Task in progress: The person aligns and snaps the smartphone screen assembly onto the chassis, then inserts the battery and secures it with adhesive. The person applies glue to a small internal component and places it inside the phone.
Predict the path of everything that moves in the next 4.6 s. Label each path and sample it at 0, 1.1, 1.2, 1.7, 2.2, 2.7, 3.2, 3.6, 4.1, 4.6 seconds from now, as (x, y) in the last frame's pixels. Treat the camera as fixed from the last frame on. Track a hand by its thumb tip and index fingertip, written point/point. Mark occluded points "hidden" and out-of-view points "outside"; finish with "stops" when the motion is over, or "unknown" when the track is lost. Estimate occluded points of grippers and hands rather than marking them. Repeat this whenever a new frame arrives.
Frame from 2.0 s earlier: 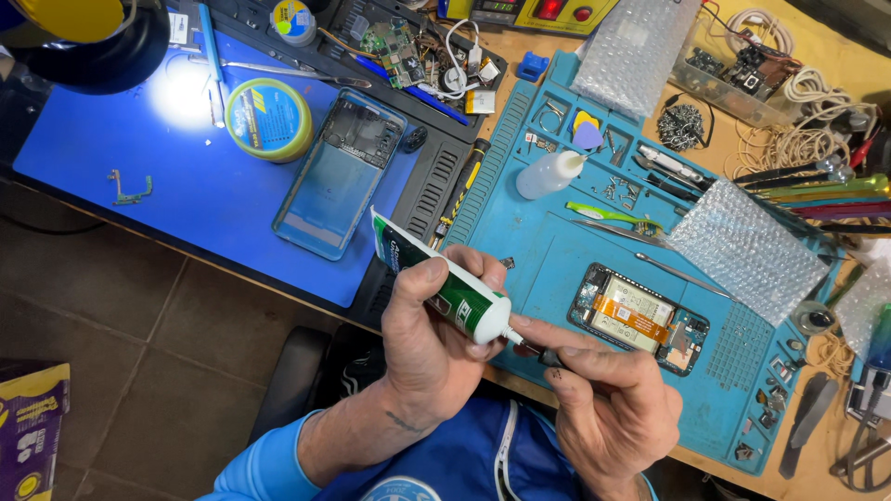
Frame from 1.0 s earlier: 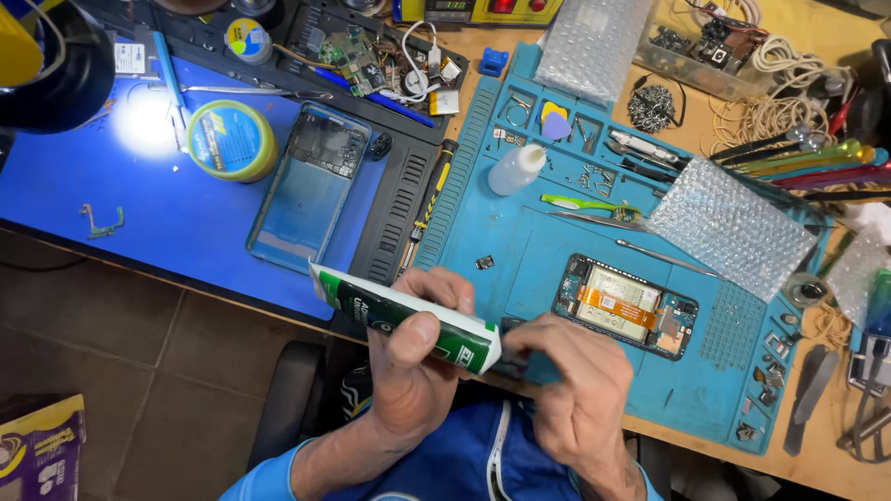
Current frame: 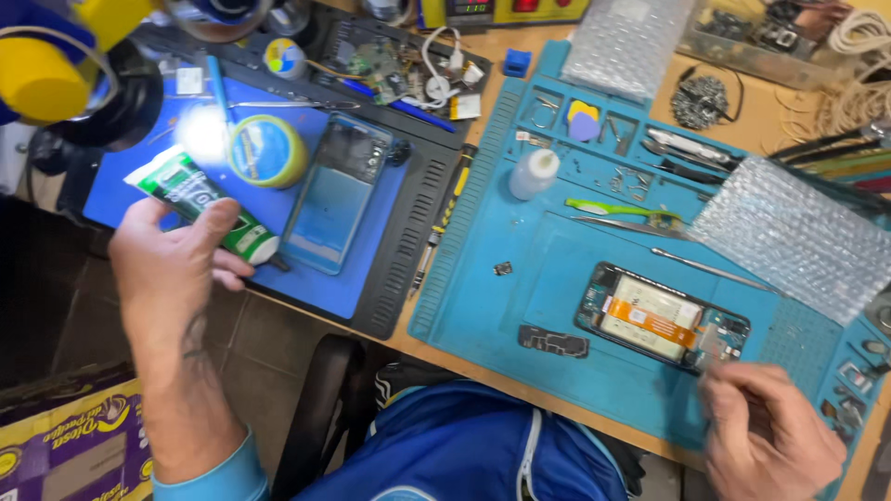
black glue cap: (280, 262) (262, 259) stops
small square black component: (503, 269) (503, 269) (503, 269) (503, 269) (505, 262) (533, 269) (573, 279) (630, 319) (613, 271) (602, 280)
open smartphone chassis with battery: (663, 319) (663, 319) (663, 319) (663, 319) (663, 319) (663, 319) (663, 319) (663, 319) (663, 319) (639, 331)
left hand: (236, 203)/(206, 213) (490, 298)/(480, 257) (500, 297)/(487, 263) (499, 288)/(494, 258) (510, 277)/(495, 266) (502, 272)/(496, 271) (584, 283)/(572, 291) (635, 321)/(623, 331) (612, 290)/(606, 285) (602, 282)/(594, 293)
right hand: (733, 373)/(711, 387) (773, 407)/(743, 419) (767, 406)/(739, 421) (761, 394)/(735, 412) (726, 409)/(706, 420) (730, 402)/(704, 415) (715, 398)/(694, 411) (703, 449)/(693, 371) (680, 378)/(740, 315) (658, 392)/(712, 328)

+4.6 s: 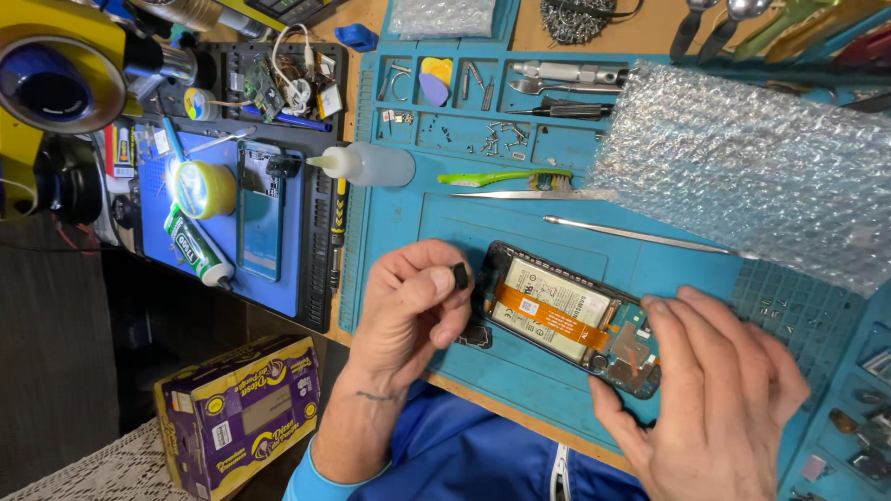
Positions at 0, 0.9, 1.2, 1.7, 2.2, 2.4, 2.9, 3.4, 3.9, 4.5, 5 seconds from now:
small square black component: (459, 276) (486, 268) (490, 266) (491, 266) (481, 264) hidden hidden hidden hidden hidden hidden
open smartphone chassis with battery: (571, 317) (568, 341) (570, 342) (572, 342) (574, 340) (576, 337) (566, 331) (577, 323) (583, 317) (555, 299) (555, 299)
left hand: (449, 281)/(461, 289) (489, 285)/(479, 280) (491, 285)/(483, 281) (491, 283)/(485, 289) (455, 289)/(463, 263) (435, 283)/(470, 262) (440, 265)/(478, 260) (447, 255)/(485, 262) (449, 256)/(484, 269) (355, 325)/(363, 337) (383, 369)/(402, 341)
right hand: (592, 390)/(653, 312) (576, 402)/(642, 362) (579, 405)/(642, 365) (578, 416)/(642, 366) (585, 420)/(657, 363) (588, 418)/(658, 359) (583, 420)/(644, 343) (596, 401)/(660, 324) (605, 394)/(665, 312) (580, 392)/(634, 301) (480, 356)/(497, 292)

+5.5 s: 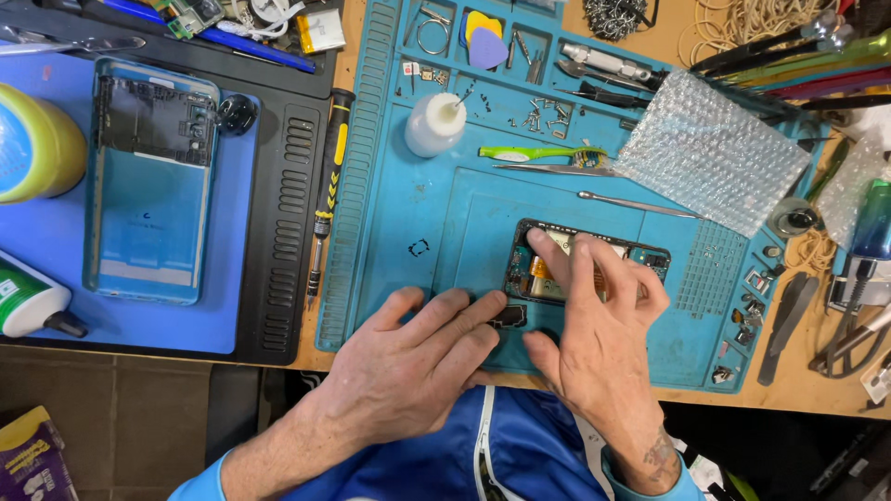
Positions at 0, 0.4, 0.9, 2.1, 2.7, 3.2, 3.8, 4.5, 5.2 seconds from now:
black plastic speaker cover: (507, 316) (507, 316) (507, 316) (507, 316) (507, 316) (507, 316) (507, 316) (530, 385) (528, 296)
left hand: (491, 373)/(492, 341) (499, 384)/(486, 340) (499, 386)/(484, 340) (368, 386)/(376, 358) (385, 389)/(382, 367) (396, 365)/(399, 397) (530, 388)/(466, 379) (569, 418)/(588, 361) (551, 344)/(555, 261)
right hand: (524, 350)/(558, 243) (537, 362)/(582, 263) (516, 355)/(585, 237) (409, 356)/(399, 286) (405, 381)/(394, 326) (626, 374)/(602, 391) (636, 376)/(618, 398) (533, 373)/(573, 401) (563, 359)/(551, 334)

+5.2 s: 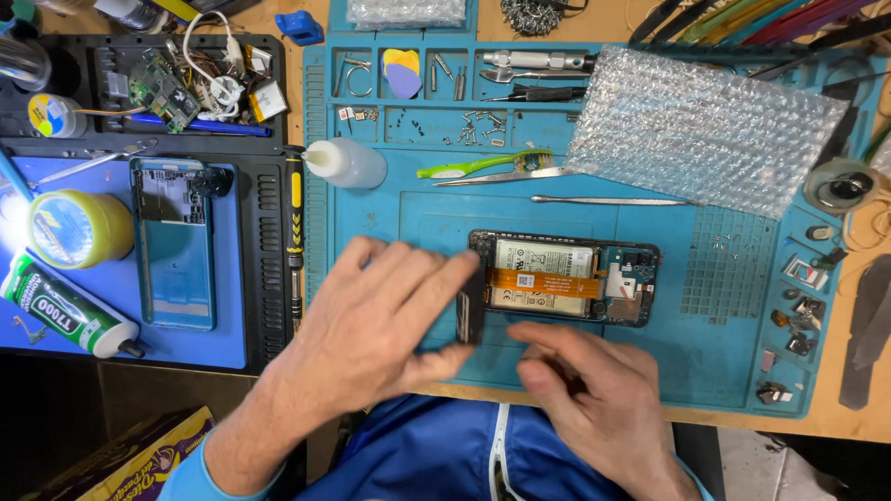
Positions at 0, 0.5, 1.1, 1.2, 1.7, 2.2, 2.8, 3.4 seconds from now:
black plastic speaker cover: (471, 306) (480, 270) (490, 265) (487, 267) (489, 269) (480, 263) stops
left hand: (483, 354)/(476, 270) (476, 327)/(483, 231) (484, 312)/(487, 239) (483, 305)/(486, 242) (482, 293)/(488, 247) (491, 308)/(482, 277) (483, 306)/(474, 262) (494, 314)/(485, 277)
right hand: (523, 370)/(516, 343) (524, 350)/(521, 323) (497, 322)/(490, 302) (491, 328)/(490, 303) (476, 333)/(493, 335) (585, 331)/(621, 261) (607, 339)/(652, 251) (685, 349)/(735, 315)

